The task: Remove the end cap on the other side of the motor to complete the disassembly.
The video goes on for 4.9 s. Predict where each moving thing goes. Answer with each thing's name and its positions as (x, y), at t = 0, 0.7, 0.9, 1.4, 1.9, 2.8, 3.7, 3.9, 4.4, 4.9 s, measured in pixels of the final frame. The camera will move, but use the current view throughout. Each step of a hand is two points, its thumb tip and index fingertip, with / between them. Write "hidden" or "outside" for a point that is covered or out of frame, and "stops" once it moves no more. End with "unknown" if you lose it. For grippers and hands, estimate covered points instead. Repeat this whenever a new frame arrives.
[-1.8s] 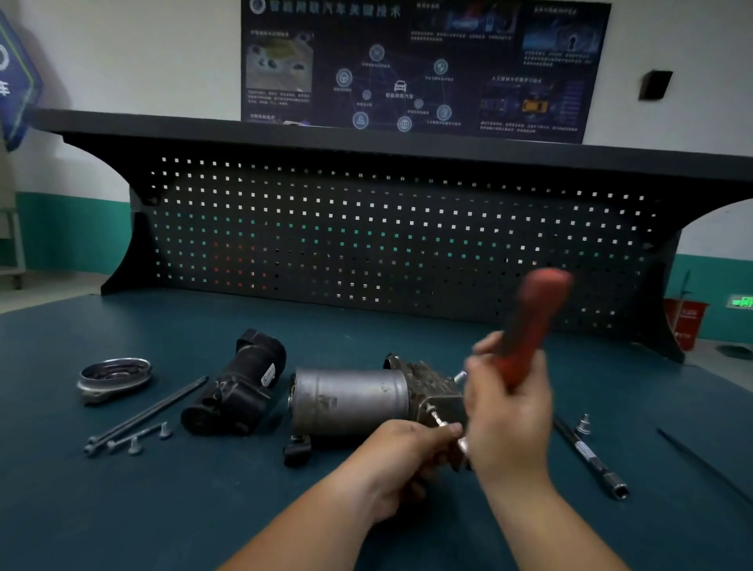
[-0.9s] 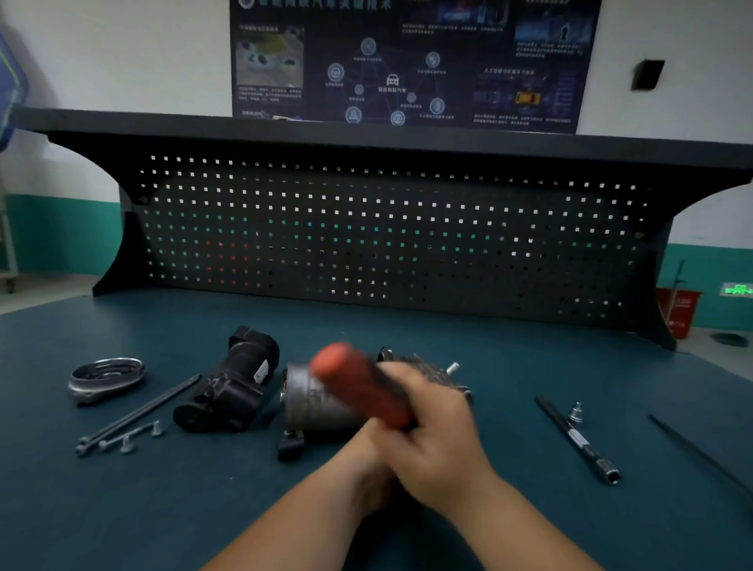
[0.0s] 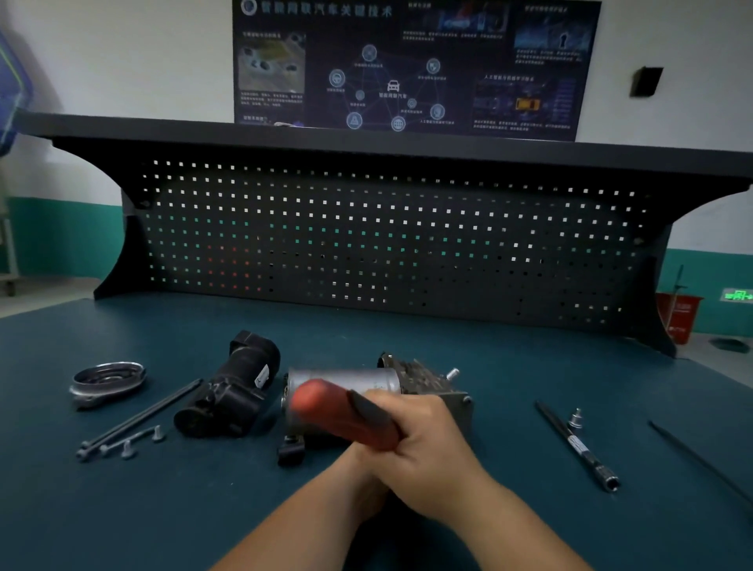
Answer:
red-handled ratchet wrench: (371, 426) (425, 390) (382, 416) (522, 372) (537, 391) (508, 389) (642, 538) stops
short silver bolt: hidden hidden hidden (424, 406) (423, 407) (420, 404) (424, 395) (417, 391) (267, 420) (122, 447)
right hand: (365, 441)/(347, 430) (399, 406)/(382, 381) (365, 433)/(346, 405) (481, 360)/(481, 353) (503, 364)/(505, 358) (473, 367)/(491, 417) (424, 390)/(431, 411) (413, 391)/(409, 405) (408, 427)/(399, 431) (468, 362)/(459, 368)

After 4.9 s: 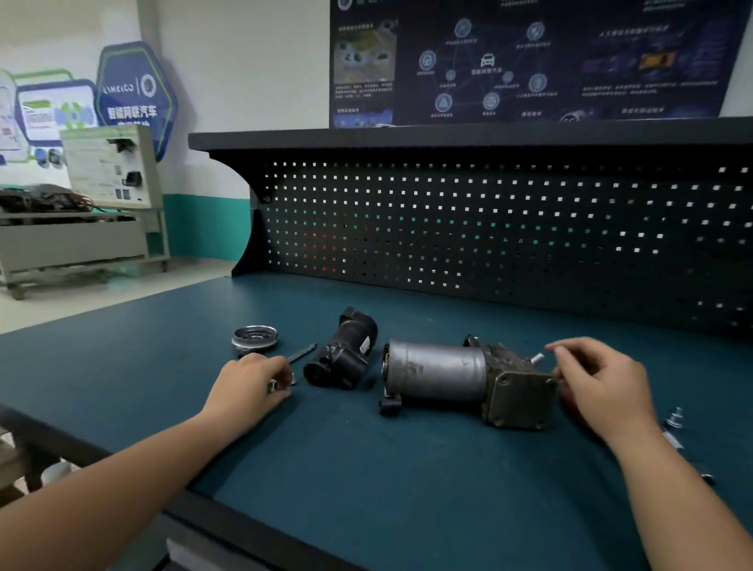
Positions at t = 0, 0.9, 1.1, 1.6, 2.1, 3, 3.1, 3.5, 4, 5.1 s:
red-handled ratchet wrench: (573, 401) (655, 343) (680, 347) (678, 368) (672, 365) (623, 350) (623, 345) (588, 335) (578, 332) (664, 366)
short silver bolt: (274, 384) (291, 390) stops
left hand: (290, 389)/(287, 378) (544, 385)/(551, 359) (539, 384)/(553, 367) (544, 396)/(550, 375) (548, 393)/(550, 373) (573, 406)/(561, 428) (574, 405)/(574, 426) (563, 406)/(583, 416) (567, 401)/(582, 416) (564, 393)/(574, 412)
right hand: (555, 348)/(545, 352) (649, 301)/(624, 310) (712, 301)/(671, 320) (708, 320)/(685, 363) (696, 327)/(679, 364) (641, 316)/(596, 354) (658, 299)/(586, 335) (592, 299)/(559, 321) (587, 286)/(542, 313) (713, 329)/(663, 348)

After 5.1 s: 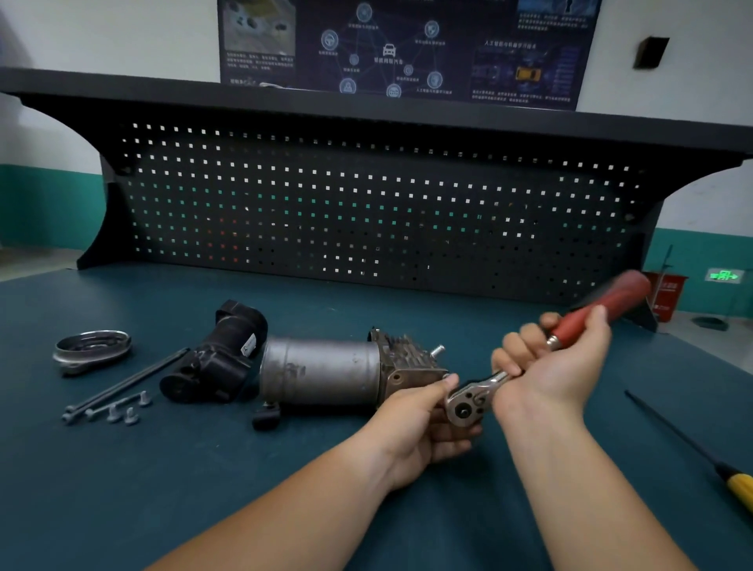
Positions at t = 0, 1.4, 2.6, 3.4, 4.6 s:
red-handled ratchet wrench: (551, 341) (460, 305) (555, 361) (552, 347) (511, 310)
left hand: (462, 378)/(472, 398) (464, 401)/(476, 416) (469, 381)/(476, 399) (470, 383)/(474, 402) (461, 397)/(459, 415)
right hand: (591, 302)/(550, 324) (437, 282)/(425, 291) (594, 335)/(563, 328) (588, 315)/(557, 309) (519, 278)/(496, 282)

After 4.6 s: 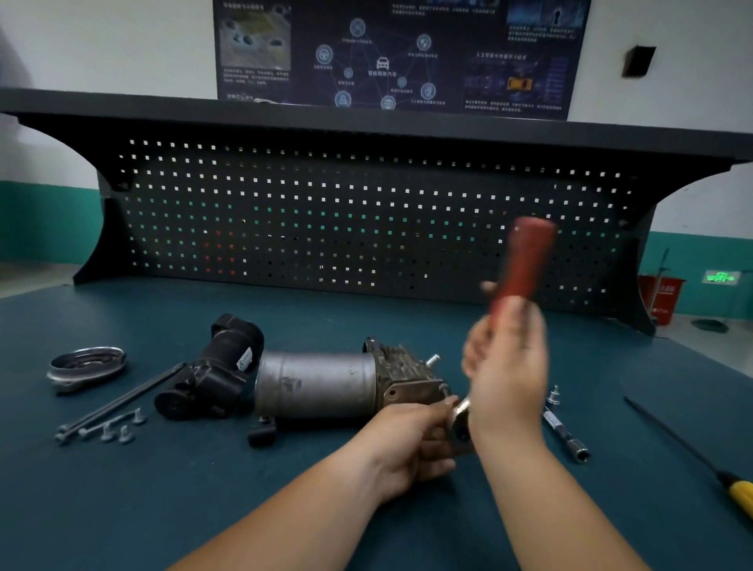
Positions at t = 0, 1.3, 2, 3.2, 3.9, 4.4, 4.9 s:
red-handled ratchet wrench: (504, 320) (411, 332) (460, 316) (404, 333) (382, 353) (510, 319) (547, 366)
left hand: (457, 408)/(456, 426) (448, 410)/(463, 416) (456, 411)/(461, 418) (449, 414)/(466, 417) (446, 404)/(471, 417) (463, 398)/(464, 417) (461, 395)/(462, 413)
right hand: (510, 288)/(488, 293) (392, 332)/(383, 317) (450, 295)/(438, 295) (392, 337)/(377, 326) (361, 360)/(357, 345) (524, 284)/(493, 289) (589, 337)/(558, 330)

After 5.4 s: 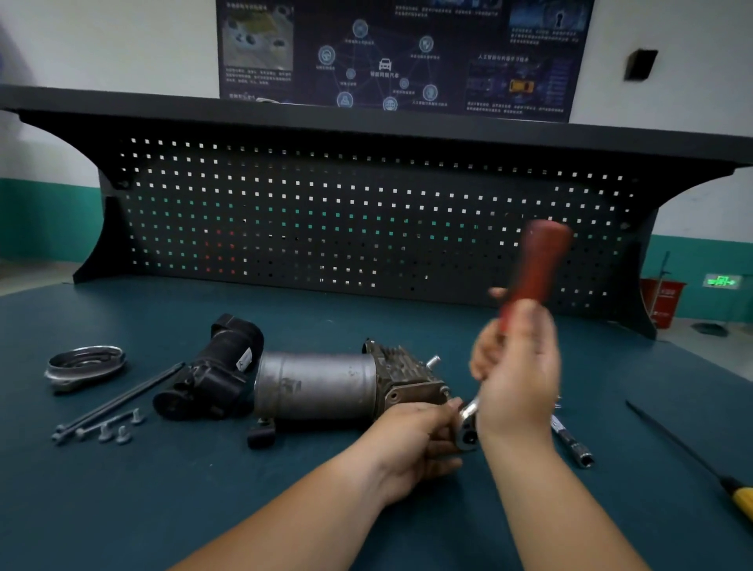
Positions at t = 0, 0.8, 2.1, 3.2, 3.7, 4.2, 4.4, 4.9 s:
red-handled ratchet wrench: (512, 325) (549, 374) (550, 377) (548, 358) (430, 330) (506, 328) (514, 335) (408, 342)
left hand: (465, 407)/(465, 418) (468, 398)/(465, 418) (469, 396)/(472, 417) (470, 398)/(462, 426) (457, 418)/(464, 422) (467, 392)/(463, 417) (466, 398)/(459, 420) (457, 407)/(473, 419)
right hand: (528, 294)/(496, 298) (591, 348)/(558, 341) (591, 352)/(559, 344) (577, 327)/(543, 327) (418, 325)/(402, 328) (527, 293)/(490, 301) (539, 300)/(501, 307) (395, 349)/(382, 348)

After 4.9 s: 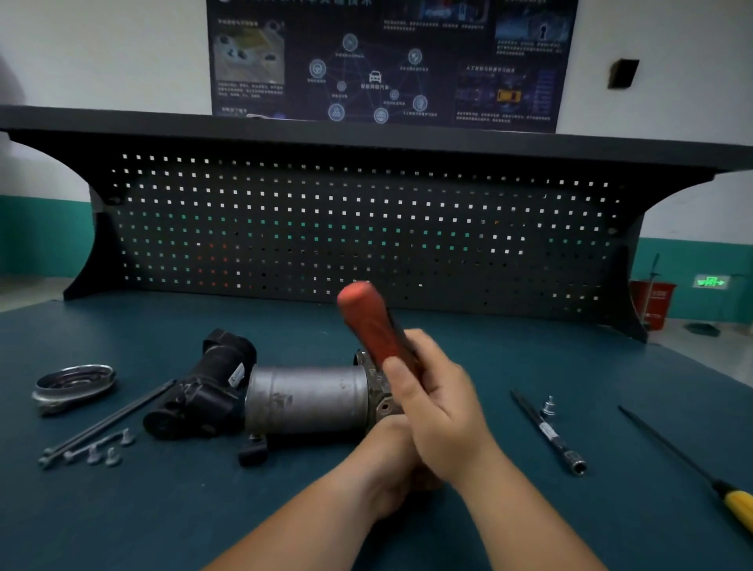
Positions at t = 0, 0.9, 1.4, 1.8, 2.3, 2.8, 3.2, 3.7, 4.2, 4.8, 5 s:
red-handled ratchet wrench: (397, 356) (538, 396) (538, 377) (426, 350) (502, 342) (537, 368) (538, 370) (461, 336) (397, 371) (453, 339) (456, 339)
left hand: (450, 418)/(465, 430) (462, 408)/(457, 435) (461, 407)/(457, 435) (451, 429)/(453, 437) (460, 410)/(458, 435) (465, 409)/(465, 434) (463, 409)/(462, 442) (455, 425)/(460, 432) (452, 410)/(468, 425) (461, 417)/(460, 429) (465, 419)/(465, 432)
right hand: (384, 363)/(372, 363) (583, 367)/(545, 362) (572, 348)/(535, 348) (424, 337)/(401, 345) (525, 307)/(486, 320) (572, 340)/(532, 340) (570, 340)/(531, 341) (467, 320)/(439, 338) (390, 374)/(385, 389) (455, 329)/(435, 346) (458, 321)/(435, 347)

